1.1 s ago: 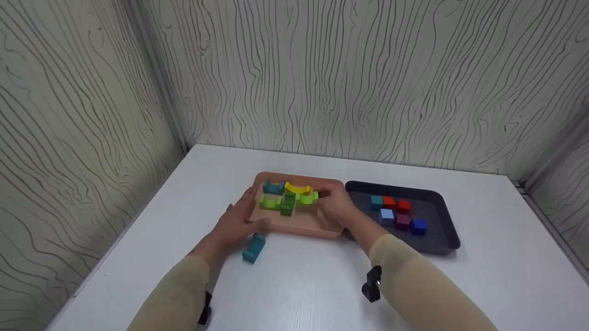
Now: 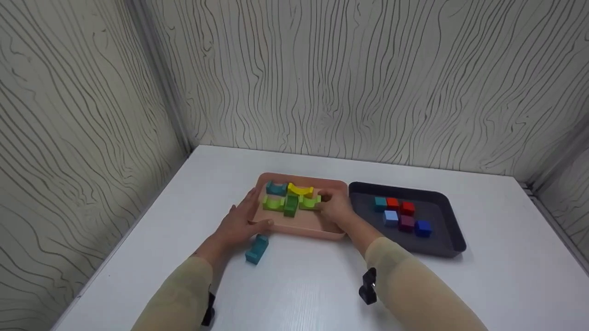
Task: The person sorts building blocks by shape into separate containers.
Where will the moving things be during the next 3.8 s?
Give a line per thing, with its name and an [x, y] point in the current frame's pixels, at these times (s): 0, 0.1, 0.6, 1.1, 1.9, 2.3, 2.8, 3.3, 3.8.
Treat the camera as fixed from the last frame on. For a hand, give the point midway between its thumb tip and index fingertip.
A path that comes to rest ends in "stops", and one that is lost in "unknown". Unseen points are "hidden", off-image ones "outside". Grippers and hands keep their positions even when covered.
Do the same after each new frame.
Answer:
right hand: [324, 207] [324, 207] [321, 208] [318, 209] [315, 197] [310, 198] [292, 231] [274, 253] [264, 255]

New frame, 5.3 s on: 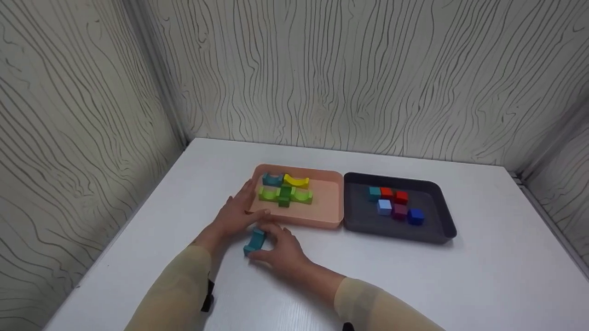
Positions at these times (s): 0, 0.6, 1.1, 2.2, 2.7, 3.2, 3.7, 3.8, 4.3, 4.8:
teal arch block: [255, 242] [257, 250] [265, 239] [312, 190] [315, 184] [316, 181] [319, 179] [319, 180] [315, 183] hidden
right hand: [260, 247] [263, 254] [270, 242] [317, 196] [321, 191] [323, 189] [325, 185] [326, 186] [322, 189] unknown

